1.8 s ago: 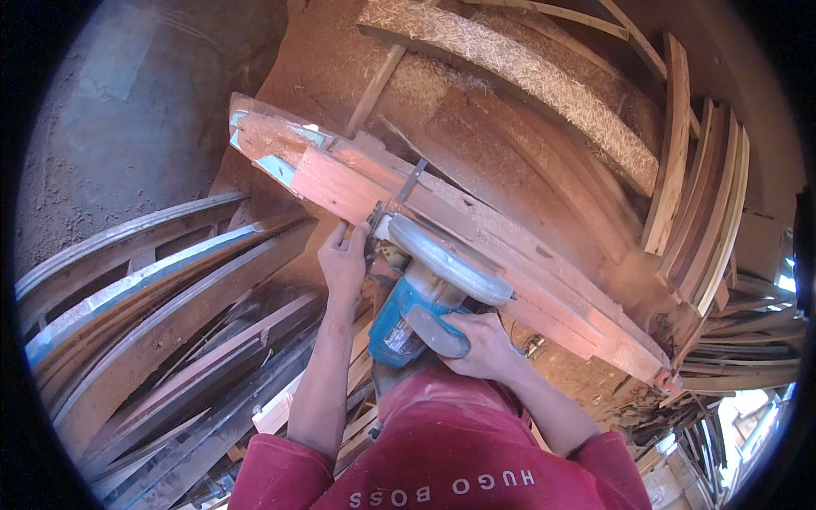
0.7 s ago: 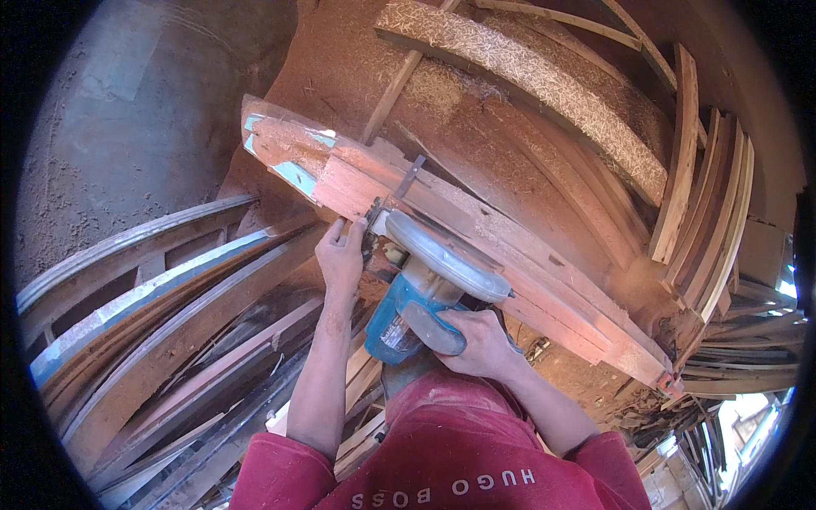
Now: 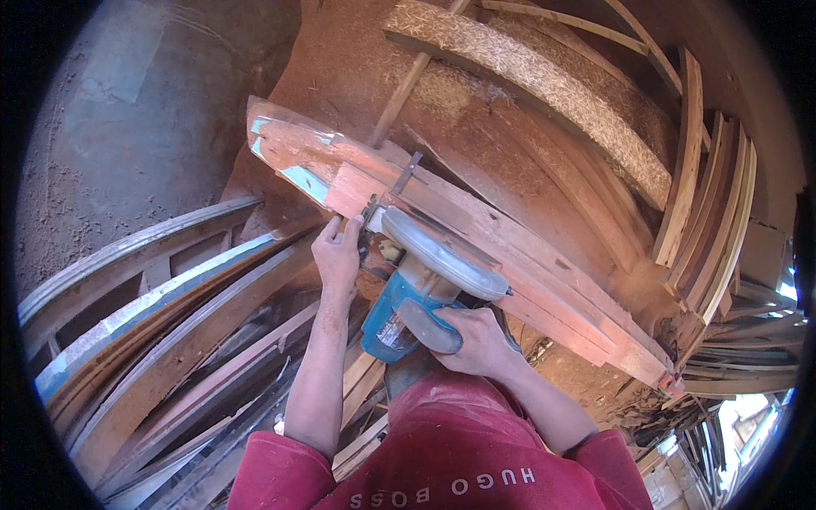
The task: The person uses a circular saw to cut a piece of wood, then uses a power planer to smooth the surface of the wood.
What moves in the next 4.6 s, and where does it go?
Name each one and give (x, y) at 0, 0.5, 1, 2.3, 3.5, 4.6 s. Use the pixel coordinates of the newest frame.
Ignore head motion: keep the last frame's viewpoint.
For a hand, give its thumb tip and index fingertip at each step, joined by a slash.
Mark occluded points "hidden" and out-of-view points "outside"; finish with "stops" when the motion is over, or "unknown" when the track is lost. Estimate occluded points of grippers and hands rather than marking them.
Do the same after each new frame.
blue circular saw: (422, 278) (409, 271) (396, 263) (363, 241) (218, 173) (593, 437)
left hand: (358, 217)/(340, 217) (347, 211)/(332, 209) (336, 204)/(322, 199) (301, 192)/(298, 187) (124, 158)/(140, 148) (573, 337)/(607, 316)
right hand: (434, 343)/(432, 321) (420, 336)/(418, 314) (406, 329)/(406, 308) (369, 325)/(363, 283) (226, 237)/(220, 204) (579, 452)/(588, 448)

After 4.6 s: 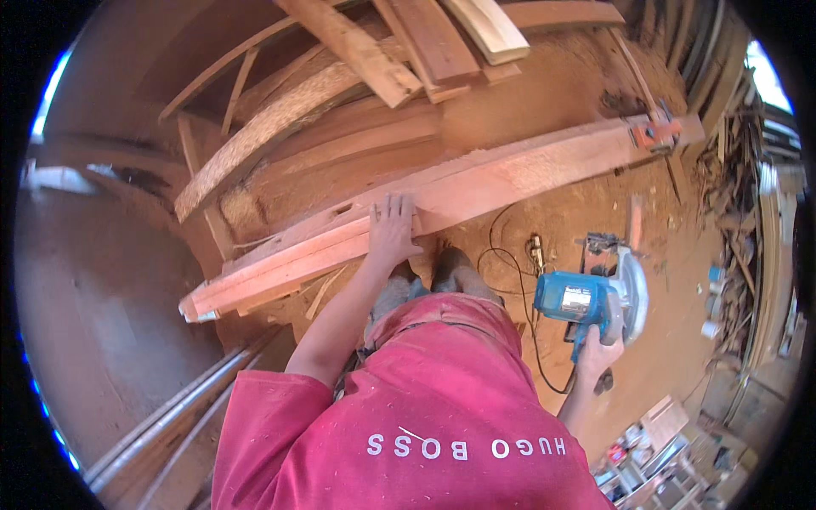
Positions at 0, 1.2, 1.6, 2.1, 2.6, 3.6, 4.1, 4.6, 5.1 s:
blue circular saw: (597, 296) (537, 287) (539, 301) (524, 301) (541, 301) (589, 279) (633, 275) (585, 213) (496, 218)
thick reddish timber plank: (306, 258) (168, 167) (307, 159) (361, 225) (363, 228) (318, 262) (310, 266) stops
right hand: (592, 330)/(605, 313) (528, 295)/(540, 296) (530, 304)/(542, 302) (511, 301)/(524, 303) (531, 306)/(544, 307) (591, 285)/(598, 271) (638, 293)/(644, 286) (615, 258)/(611, 237) (535, 249)/(518, 229)

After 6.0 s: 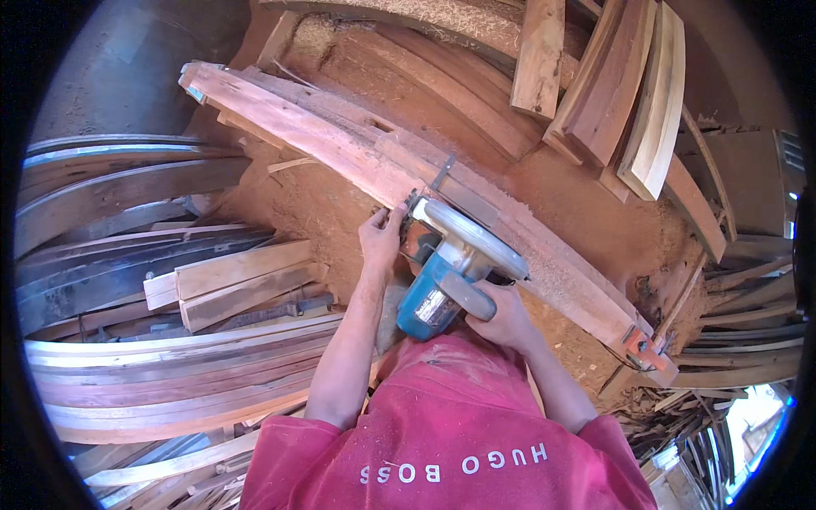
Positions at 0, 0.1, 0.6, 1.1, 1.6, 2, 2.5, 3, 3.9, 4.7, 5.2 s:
blue circular saw: (454, 261) (454, 261) (450, 258) (444, 255) (433, 246) (423, 240) (408, 232) (394, 223) (368, 208) (344, 191) (330, 183)
left hand: (399, 206)/(403, 223) (399, 207)/(403, 224) (396, 206)/(400, 221) (391, 203)/(395, 217) (380, 197)/(385, 209) (371, 190)/(378, 204) (360, 185)/(363, 193) (348, 178)/(352, 189) (325, 165)/(330, 177) (308, 154)/(315, 162) (297, 148)/(304, 159)
right hand: (470, 314)/(468, 291) (470, 316)/(468, 294) (464, 317)/(463, 293) (459, 314)/(457, 291) (444, 308)/(442, 282) (432, 298)/(433, 277) (415, 291)/(417, 269) (402, 284)/(402, 257) (372, 266)/(372, 240) (344, 250)/(348, 224) (328, 238)/(332, 215)

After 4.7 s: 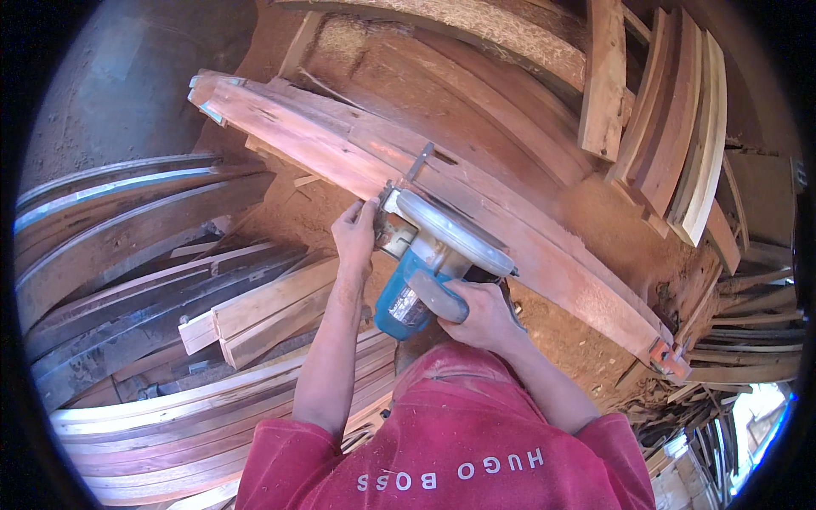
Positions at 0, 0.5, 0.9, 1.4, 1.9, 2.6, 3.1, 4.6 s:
blue circular saw: (433, 255) (417, 246) (405, 239) (390, 230) (375, 220) (354, 208) (337, 197) (295, 174)
left hand: (374, 201)/(381, 207) (360, 192)/(367, 203) (350, 187)/(358, 197) (337, 179)/(345, 191) (325, 171)/(333, 180) (308, 162)/(317, 170) (300, 156)/(308, 166) (272, 142)/(275, 149)
right hand: (440, 319)/(440, 290) (424, 309)/(424, 283) (411, 302)/(411, 274) (399, 290)/(396, 267) (383, 281)/(381, 257) (357, 274)/(358, 239) (343, 259)/(343, 231) (296, 233)/(296, 210)

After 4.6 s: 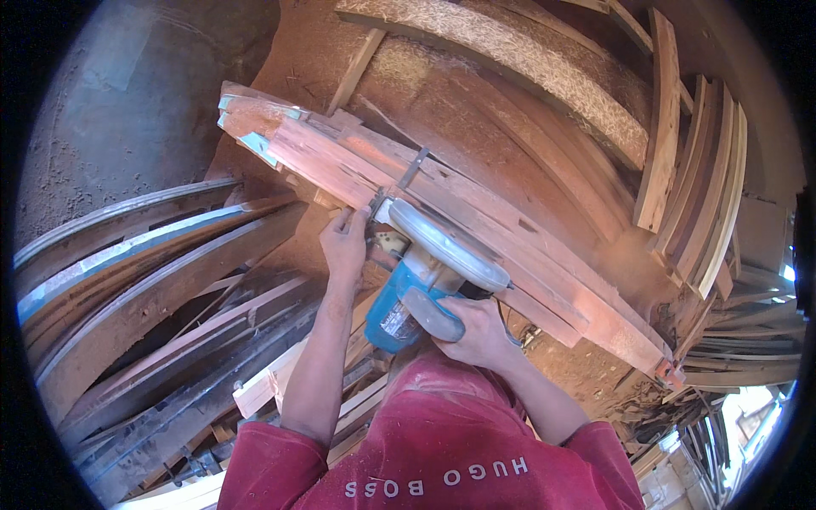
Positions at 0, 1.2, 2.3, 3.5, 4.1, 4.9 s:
blue circular saw: (426, 268) (387, 245) (359, 228) (324, 208) (312, 201) (291, 189)
left hand: (367, 210)/(356, 209) (332, 188)/(334, 196) (310, 174)/(302, 179) (288, 160)/(285, 165) (275, 154)/(273, 157) (259, 146)/(259, 149)
right hand: (437, 333)/(436, 311) (396, 313)/(393, 287) (365, 300)/(365, 270) (327, 269)/(329, 254) (312, 265)/(315, 241) (290, 254)/(290, 225)

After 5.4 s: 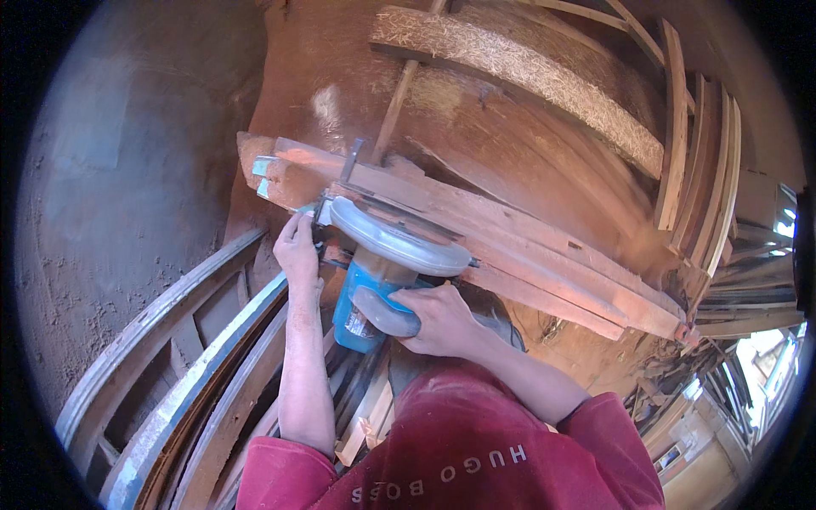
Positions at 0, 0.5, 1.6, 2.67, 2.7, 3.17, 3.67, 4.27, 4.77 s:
blue circular saw: (383, 265) (269, 237) (586, 413) (546, 399) (546, 399) (547, 408) (534, 417) (544, 413) (556, 419)
thin reddish sawn board: (478, 229) (478, 229) (529, 246) (584, 230) (590, 227) (683, 205) (717, 197) (721, 200) (723, 213)
left hand: (307, 216)/(305, 211) (150, 209)/(171, 196) (559, 267)/(569, 231) (554, 246)/(597, 208) (560, 242)/(603, 206) (673, 200)/(700, 221) (694, 219)/(701, 196) (681, 241)/(672, 228) (656, 274)/(654, 265)
right hand: (400, 331)/(391, 301) (286, 297)/(273, 265) (586, 424)/(590, 420) (542, 407)/(552, 401) (541, 407)/(553, 401) (540, 411)/(554, 403) (529, 421)/(540, 413) (539, 416)/(550, 409) (557, 422)/(557, 422)

